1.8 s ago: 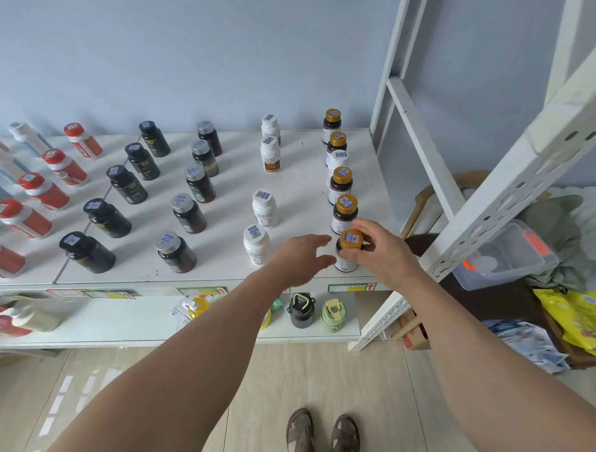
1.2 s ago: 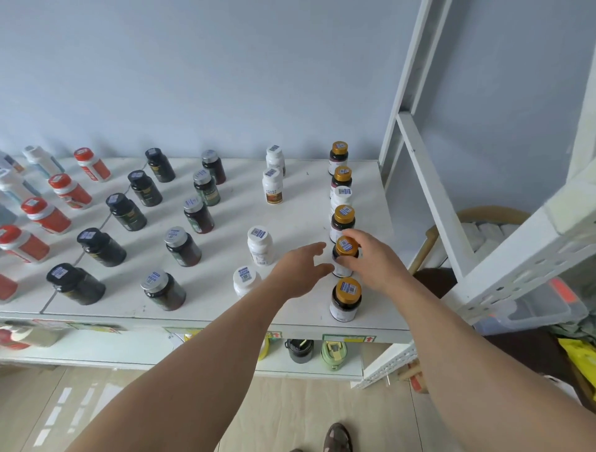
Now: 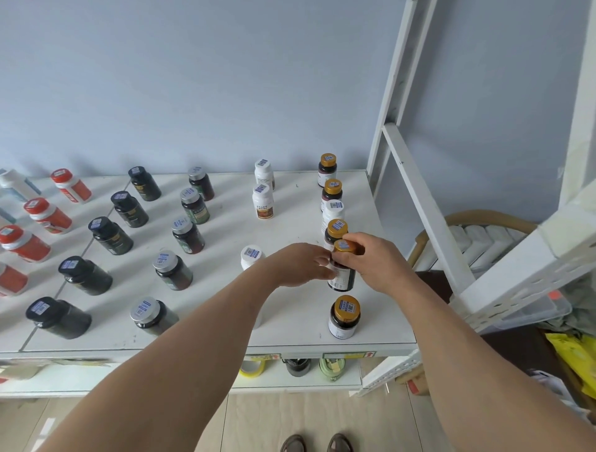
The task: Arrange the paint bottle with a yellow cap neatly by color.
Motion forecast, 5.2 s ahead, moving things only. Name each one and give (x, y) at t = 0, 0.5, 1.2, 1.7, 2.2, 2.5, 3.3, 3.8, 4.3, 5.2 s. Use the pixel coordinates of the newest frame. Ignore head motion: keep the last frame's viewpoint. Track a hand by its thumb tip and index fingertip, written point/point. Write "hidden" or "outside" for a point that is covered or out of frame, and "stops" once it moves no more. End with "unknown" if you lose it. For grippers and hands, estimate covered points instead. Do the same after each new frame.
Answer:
white bottle with orange label: (332, 211) (332, 211) (332, 211) (332, 211) (332, 211) (332, 211) (333, 217) (329, 194) (327, 196) (294, 215)
left hand: (335, 273)/(335, 258) (329, 267)/(325, 248) (324, 241)/(321, 223) (328, 235)/(331, 227) (324, 234)/(329, 226) (326, 236)/(330, 228) (316, 219)/(315, 207) (321, 209)/(327, 200) (319, 210)/(325, 203) (272, 211)/(269, 209)
right hand: (334, 251)/(340, 236) (334, 258)/(343, 240) (327, 232)/(334, 215) (324, 209)/(336, 211) (323, 206)/(335, 209) (326, 212)/(338, 211) (325, 212)/(330, 197) (318, 175)/(333, 183) (315, 172)/(329, 184) (281, 208)/(292, 199)

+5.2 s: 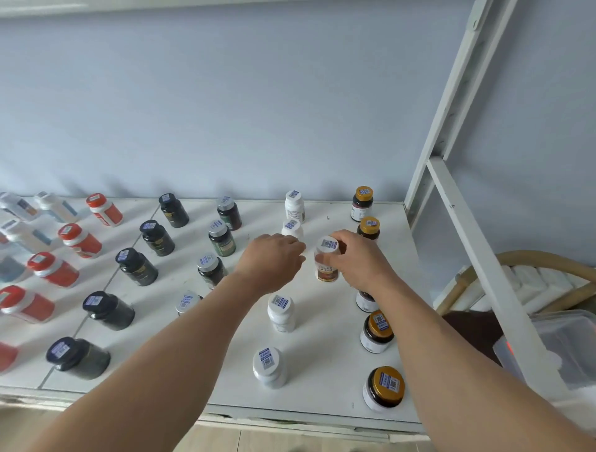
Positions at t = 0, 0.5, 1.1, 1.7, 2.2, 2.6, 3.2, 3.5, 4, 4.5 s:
white bottle with orange label: (327, 259) (292, 265) (285, 267) (288, 275) stops
dark bottle with yellow cap: (368, 229) (368, 229) (368, 229) (367, 234) (366, 232) (365, 233) (365, 240) stops
left hand: (303, 253)/(300, 249) (266, 254)/(264, 250) (272, 239)/(272, 235) (344, 230)/(342, 212) (361, 234)/(364, 227) (359, 235)/(362, 231) (354, 237)/(355, 219) (352, 235)/(353, 218) (349, 205)/(345, 192) (356, 208)/(349, 197)
right hand: (315, 253)/(326, 241) (278, 263)/(290, 249) (278, 261)/(294, 237) (359, 227)/(366, 207) (356, 215)/(364, 206) (356, 208)/(362, 211) (358, 229)/(368, 215) (353, 235)/(368, 218) (359, 202)/(368, 183) (353, 195)/(363, 187)

